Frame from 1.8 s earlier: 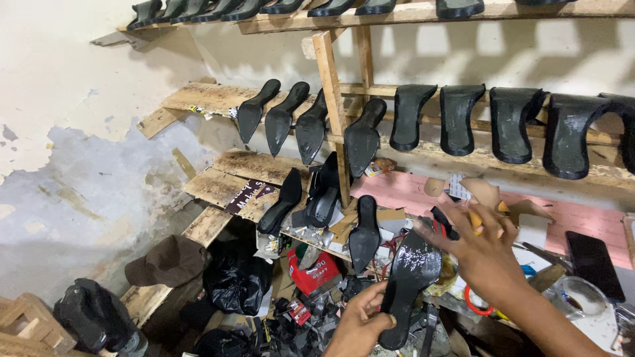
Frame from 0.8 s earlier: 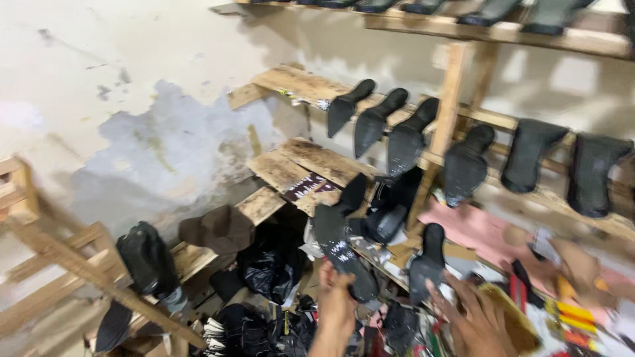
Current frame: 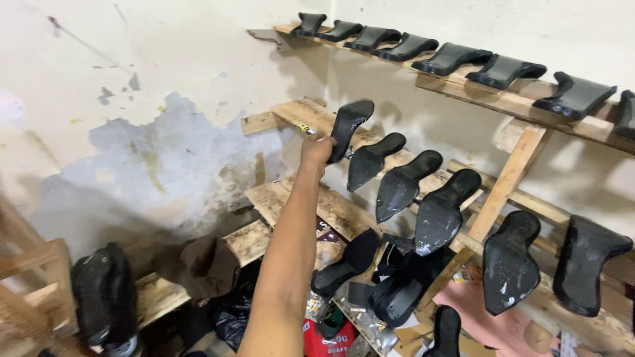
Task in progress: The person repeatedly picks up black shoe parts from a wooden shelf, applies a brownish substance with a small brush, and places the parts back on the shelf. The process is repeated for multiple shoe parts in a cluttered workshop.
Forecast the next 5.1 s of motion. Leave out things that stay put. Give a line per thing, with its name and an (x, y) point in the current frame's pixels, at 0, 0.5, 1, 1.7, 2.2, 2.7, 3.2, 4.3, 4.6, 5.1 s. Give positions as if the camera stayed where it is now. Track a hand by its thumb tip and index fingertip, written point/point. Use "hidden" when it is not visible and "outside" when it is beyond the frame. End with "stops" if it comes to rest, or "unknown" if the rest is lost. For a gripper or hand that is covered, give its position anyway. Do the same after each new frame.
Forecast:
black pointed shoe sole: (347, 262) (347, 262) (355, 255) outside outside outside outside outside outside outside
left hand: (336, 136)/(330, 128) (318, 148)/(307, 151) (343, 278)/(333, 254) outside/(317, 346) outside outside outside outside outside outside

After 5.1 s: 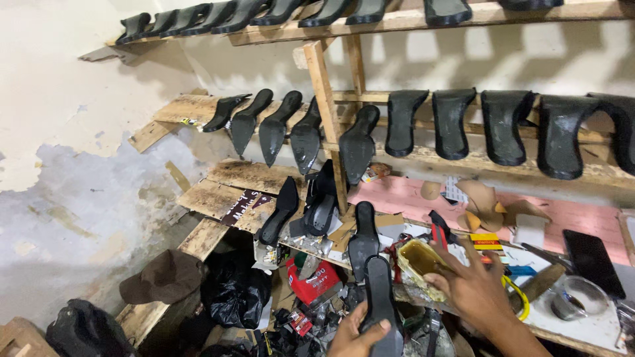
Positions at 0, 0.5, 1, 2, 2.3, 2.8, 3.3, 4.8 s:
black pointed shoe sole: (381, 305) (412, 301) (412, 298) (385, 307) (384, 286) (404, 286) (390, 266) (362, 239)
left hand: (387, 322)/(380, 296) (405, 325)/(407, 288) (398, 324)/(403, 283) (388, 314)/(373, 290) (387, 305)/(375, 277) (398, 314)/(392, 274) (394, 283)/(373, 255) (360, 261)/(321, 220)
right hand: (432, 286)/(439, 271) (470, 300)/(426, 263) (464, 289)/(425, 267) (434, 280)/(431, 251) (439, 274)/(441, 264) (449, 277)/(420, 252) (451, 300)/(419, 280) (431, 282)/(433, 256)

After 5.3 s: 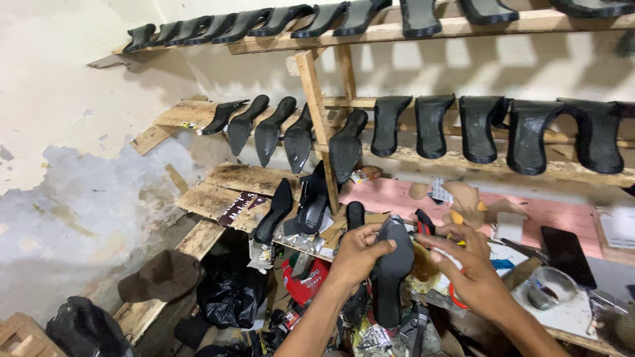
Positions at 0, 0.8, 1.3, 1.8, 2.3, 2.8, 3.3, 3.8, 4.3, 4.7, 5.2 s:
black pointed shoe sole: (391, 268) (394, 286) (332, 244) (363, 261) (385, 261) (376, 262) (266, 271) (201, 171) (195, 158) (193, 183) (244, 205)
left hand: (392, 245)/(393, 229) (384, 243)/(388, 231) (306, 258)/(302, 254) (359, 307)/(354, 274) (379, 302)/(379, 263) (362, 294)/(367, 269) (272, 300)/(262, 278) (195, 193)/(190, 183) (210, 177)/(197, 167) (201, 214)/(188, 197) (254, 235)/(243, 216)
right hand: (439, 260)/(424, 246) (443, 283)/(410, 279) (424, 278)/(420, 251) (417, 280)/(397, 262) (429, 284)/(373, 263) (426, 289)/(376, 279) (369, 270)/(362, 231) (379, 271)/(365, 235) unknown

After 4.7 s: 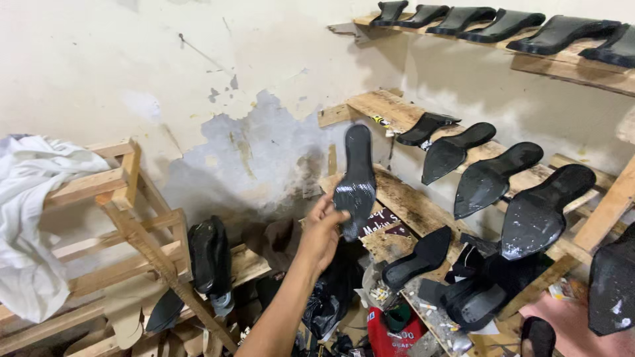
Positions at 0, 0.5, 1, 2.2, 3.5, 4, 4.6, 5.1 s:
black pointed shoe sole: (356, 181) (405, 245) (416, 321) (358, 322) (395, 114) (392, 118) (388, 117) (401, 117)
left hand: (345, 215)/(340, 189) (393, 280)/(391, 249) (373, 324)/(389, 298) (320, 291)/(349, 299) unknown

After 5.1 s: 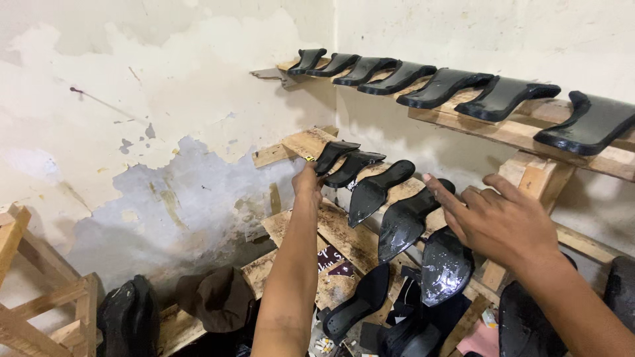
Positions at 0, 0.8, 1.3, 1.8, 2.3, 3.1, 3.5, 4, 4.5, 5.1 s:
black pointed shoe sole: (358, 302) (363, 295) (340, 287) outside outside outside outside outside outside outside
left hand: (314, 156)/(318, 159) (357, 326)/(348, 303) (326, 292)/(327, 294) outside/(342, 355) outside outside outside outside outside outside
right hand: (449, 218)/(425, 174) (463, 356)/(437, 301) outside outside outside outside outside outside outside outside

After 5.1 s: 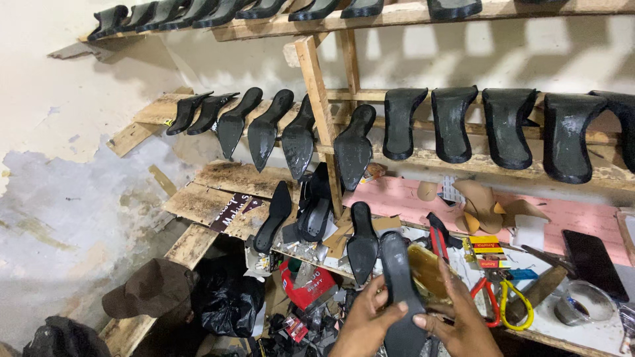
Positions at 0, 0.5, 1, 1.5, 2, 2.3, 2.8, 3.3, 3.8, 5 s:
black pointed shoe sole: (401, 294) (395, 288) (377, 309) (395, 308) (401, 304) (385, 298) (398, 302) (398, 297) (402, 293) (358, 261)
left hand: (401, 305)/(392, 274) (390, 320)/(384, 274) (382, 319)/(360, 293) (387, 342)/(393, 298) (385, 337)/(390, 289) (382, 323)/(373, 283) (388, 334)/(388, 295) (388, 330)/(392, 286) (388, 326)/(394, 283) (379, 278)/(342, 257)
right hand: (419, 315)/(436, 258) (447, 283)/(407, 263) (434, 291)/(435, 270) (450, 303)/(415, 263) (452, 310)/(419, 284) (437, 290)/(429, 259) (436, 287)/(417, 266) (436, 294)/(406, 279) (444, 295)/(420, 272) (441, 323)/(411, 306)

